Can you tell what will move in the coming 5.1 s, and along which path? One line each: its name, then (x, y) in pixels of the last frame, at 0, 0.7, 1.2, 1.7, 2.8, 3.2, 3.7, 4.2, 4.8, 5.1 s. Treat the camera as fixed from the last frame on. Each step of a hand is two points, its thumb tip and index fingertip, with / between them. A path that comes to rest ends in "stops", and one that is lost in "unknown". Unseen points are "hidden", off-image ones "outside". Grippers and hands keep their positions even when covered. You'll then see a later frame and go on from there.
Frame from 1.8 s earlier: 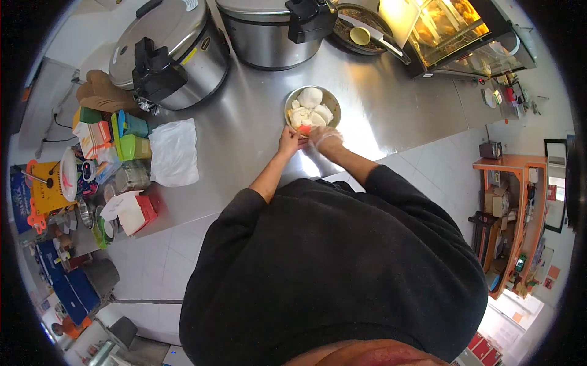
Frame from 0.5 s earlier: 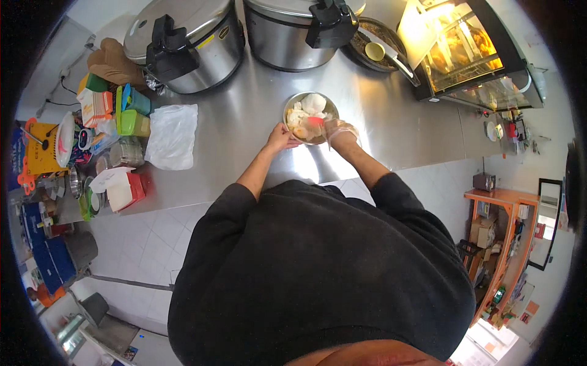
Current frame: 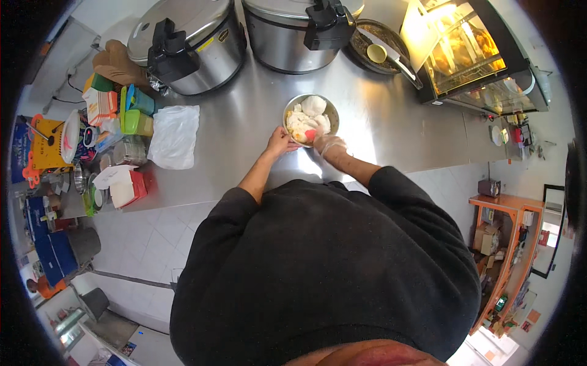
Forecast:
steel bowl of rice: (310, 120) (311, 122) (308, 124) (312, 123) (308, 123) (308, 123) (310, 131) (316, 129) (322, 130) (320, 127)
red plastic spoon: (311, 135) (322, 132) (312, 112) (319, 114) (309, 114) (313, 110) (310, 125) (311, 123) (334, 121) (320, 123)
left hand: (291, 134)/(288, 133) (295, 139)/(292, 136) (295, 144)/(297, 139) (297, 139)/(298, 136) (290, 137)/(287, 136) (291, 139)/(286, 135) (292, 142)/(288, 139) (299, 143)/(294, 141) (304, 143)/(305, 145) (301, 143)/(299, 144)
right hand: (320, 139)/(323, 137) (326, 138)/(329, 135) (324, 121)/(325, 116) (328, 123)/(330, 115) (319, 128)/(316, 117) (326, 110)/(326, 106) (313, 135)/(315, 126) (317, 127)/(319, 125) (335, 133)/(336, 127) (323, 138)/(327, 130)

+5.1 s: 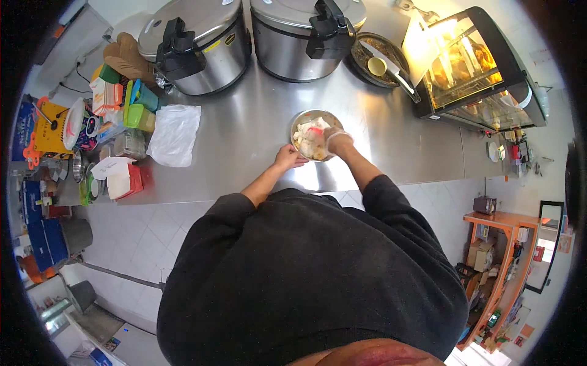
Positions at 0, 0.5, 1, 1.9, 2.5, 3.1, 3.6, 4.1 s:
steel bowl of rice: (317, 135) (318, 133) (316, 129) (306, 122) (288, 128) (255, 119) stops
red plastic spoon: (317, 132) (317, 124) (322, 116) (313, 126) (286, 138) (262, 131) stops
left hand: (298, 150)/(296, 151) (301, 149)/(300, 149) (302, 143)/(301, 143) (298, 143)/(296, 140) (280, 148)/(279, 147) (250, 212)/(247, 212) (290, 226)/(280, 213) (398, 349)/(409, 357)
right hand: (320, 146)/(324, 139) (315, 131)/(321, 126) (323, 131)/(328, 126) (315, 135)/(321, 135) (294, 143)/(298, 143) (255, 150)/(253, 116) (315, 220)/(337, 177) (416, 245)/(432, 222)

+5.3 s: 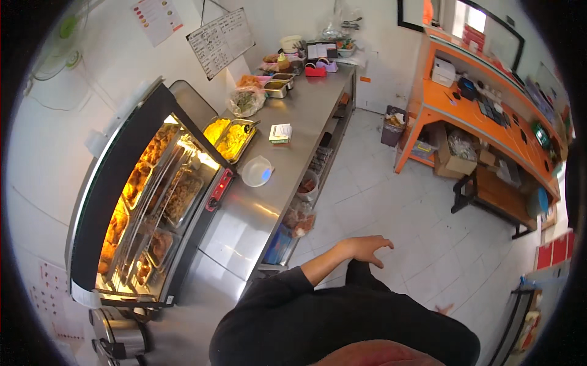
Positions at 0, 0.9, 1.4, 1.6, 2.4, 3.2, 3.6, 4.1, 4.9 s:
orange sauce packet: hidden hidden hidden hidden hidden (260, 91) (269, 66) (319, 60) (413, 79)
left hand: (381, 267)/(391, 248) (271, 101)/(269, 105) (273, 105)/(271, 109) (267, 97)/(265, 102) (258, 97)/(255, 98) (256, 91)/(255, 93) (267, 67)/(266, 67) (311, 60)/(312, 62) (412, 80)/(414, 82)
right hand: (443, 300)/(434, 307) (357, 88)/(359, 91) (315, 46)/(313, 47) (311, 49)/(312, 51) (305, 64)/(306, 65) (306, 63)/(307, 65) (296, 53)/(293, 53) (321, 56)/(320, 58) (419, 77)/(419, 80)

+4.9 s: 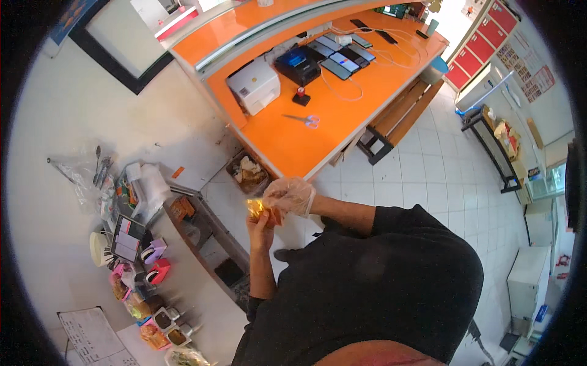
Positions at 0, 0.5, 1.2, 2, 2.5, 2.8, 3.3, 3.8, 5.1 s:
orange sauce packet: (263, 210) (281, 220) (306, 332) (266, 255) (244, 189) (260, 183) (227, 214) (283, 319) (461, 363)
scissors with pastel handles: (305, 120) (301, 116) (306, 222) (281, 228) (244, 181) (241, 171) (278, 153) hidden hidden
left hand: (264, 211)/(267, 206) (279, 221)/(278, 214) (306, 332)/(297, 328) (266, 254)/(264, 249) (246, 184)/(248, 181) (261, 181)/(260, 181) (226, 210)/(229, 211) (277, 319)/(278, 315) (462, 364)/(461, 363)
right hand: (271, 202)/(270, 197) (312, 124)/(308, 122) (306, 229)/(296, 227) (285, 227)/(275, 219) (244, 182)/(252, 176) (238, 171)/(244, 167) (273, 155)/(273, 148) (248, 185)/(239, 180) outside

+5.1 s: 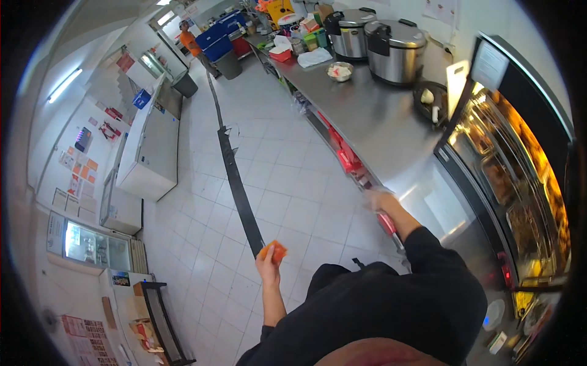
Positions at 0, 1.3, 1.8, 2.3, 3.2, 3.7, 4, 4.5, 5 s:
steel bowl of rice: (340, 71) (334, 75) (325, 66) stops
red plastic spoon: (338, 72) (338, 72) (325, 75) (336, 63) stops
orange sauce packet: (273, 253) (291, 71) (296, 60) (293, 67) (330, 72) (331, 75) (332, 75) (328, 73) (332, 80)
left hand: (271, 249)/(273, 247) (292, 67)/(294, 70) (298, 56)/(300, 59) (293, 64)/(296, 66) (328, 76)/(331, 77) (332, 81)/(335, 81) (333, 79)/(335, 79) (328, 78)/(331, 78) (331, 81)/(331, 82)
right hand: (365, 210)/(368, 206) (347, 87)/(357, 83) (324, 76)/(330, 81) (335, 65)/(340, 67) (333, 70)/(335, 72) (333, 73)/(336, 72) (330, 76)/(331, 75) (325, 70)/(325, 74) (334, 80)/(334, 82)

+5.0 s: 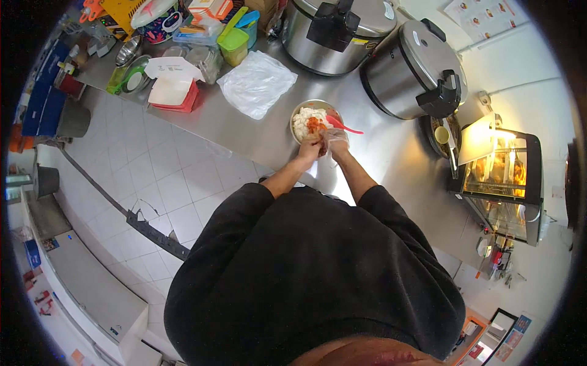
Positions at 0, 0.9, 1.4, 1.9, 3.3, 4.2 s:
red plastic spoon: (339, 125) (339, 125) (339, 125) (339, 125) (339, 125) (313, 129)
left hand: (321, 141)/(325, 143) (322, 140)/(326, 143) (325, 138)/(331, 144) (302, 144)/(306, 151) (280, 143)/(274, 143) (301, 141)/(300, 132)
right hand: (318, 132)/(320, 135) (319, 132)/(319, 133) (326, 130)/(328, 130) (321, 135)/(325, 129) (428, 124)/(429, 128) (324, 137)/(327, 137)

